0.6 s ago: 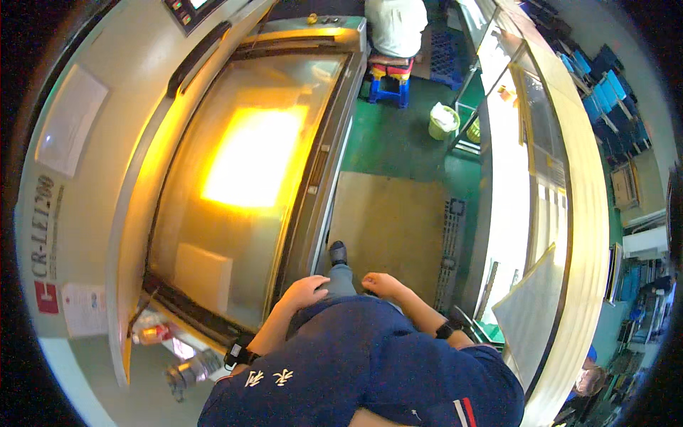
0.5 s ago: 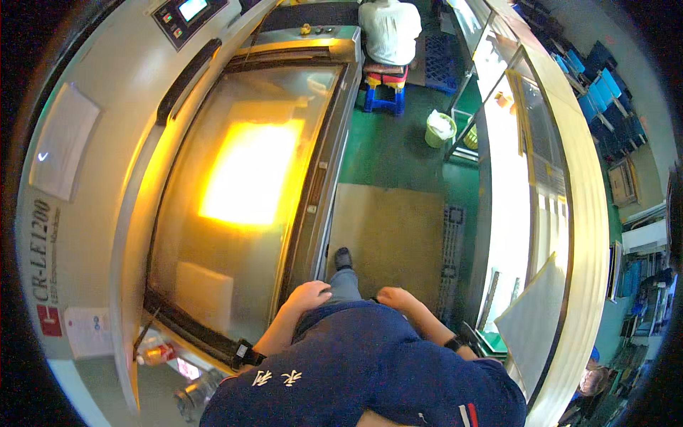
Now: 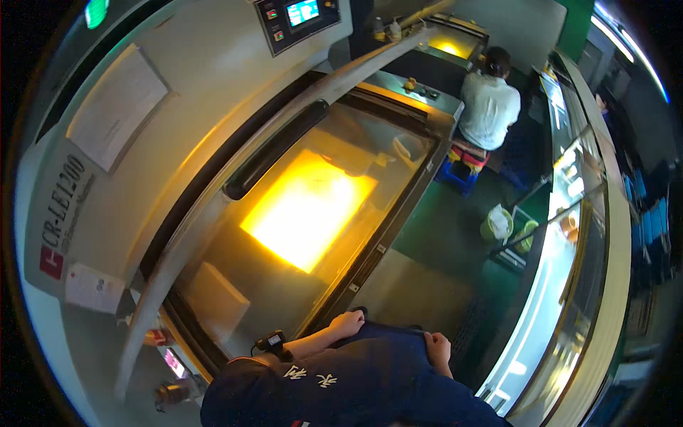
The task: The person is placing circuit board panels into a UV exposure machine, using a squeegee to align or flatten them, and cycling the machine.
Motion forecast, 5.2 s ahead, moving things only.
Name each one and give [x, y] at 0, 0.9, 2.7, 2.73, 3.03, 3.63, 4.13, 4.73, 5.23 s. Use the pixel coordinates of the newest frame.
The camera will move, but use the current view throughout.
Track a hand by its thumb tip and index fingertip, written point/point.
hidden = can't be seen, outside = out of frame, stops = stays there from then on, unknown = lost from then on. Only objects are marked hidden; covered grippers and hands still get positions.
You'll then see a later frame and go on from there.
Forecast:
dark rectangular panel with pale border: hidden hidden [539, 406] [534, 392] [343, 303] [237, 268] stops
exposure machine's translucent lid with black handle: [224, 176] [224, 176] [224, 176] [224, 176] [224, 176] [224, 176] [283, 223] [304, 224] [307, 226]
left hand: [365, 323]/[363, 321] [366, 312]/[359, 312] [347, 363]/[348, 357] [345, 361]/[346, 354] [302, 343]/[297, 335] [292, 285]/[271, 272] [344, 300]/[337, 282] [318, 297]/[303, 279] [318, 304]/[303, 286]
right hand: [428, 332]/[432, 337] [419, 314]/[423, 317] [520, 400]/[526, 388] [517, 394]/[520, 381] [379, 318]/[362, 318] [310, 215]/[313, 179] [361, 232]/[350, 219] [399, 289]/[402, 282] [362, 252]/[358, 233]

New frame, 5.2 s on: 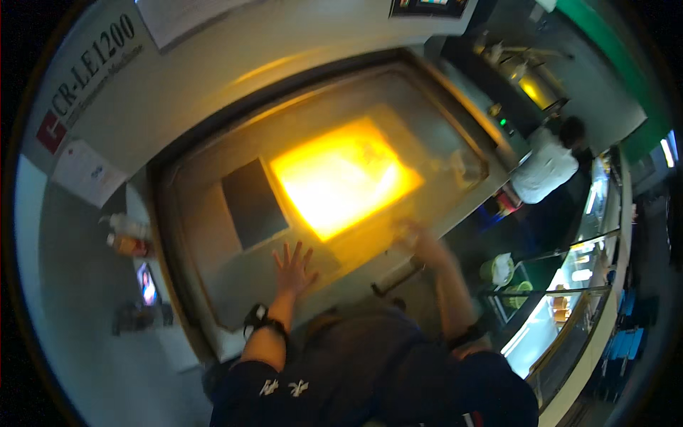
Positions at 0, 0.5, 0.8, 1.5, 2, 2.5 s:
left hand: [319, 273]/[312, 249] [362, 263]/[357, 247] [350, 285]/[340, 272] [360, 272]/[351, 259] [360, 269]/[351, 256] [393, 336]/[386, 305]
right hand: [395, 243]/[398, 223] [631, 226]/[656, 219] [638, 181]/[649, 168] [422, 274]/[414, 268] [412, 254]/[409, 242] [465, 285]/[451, 283]

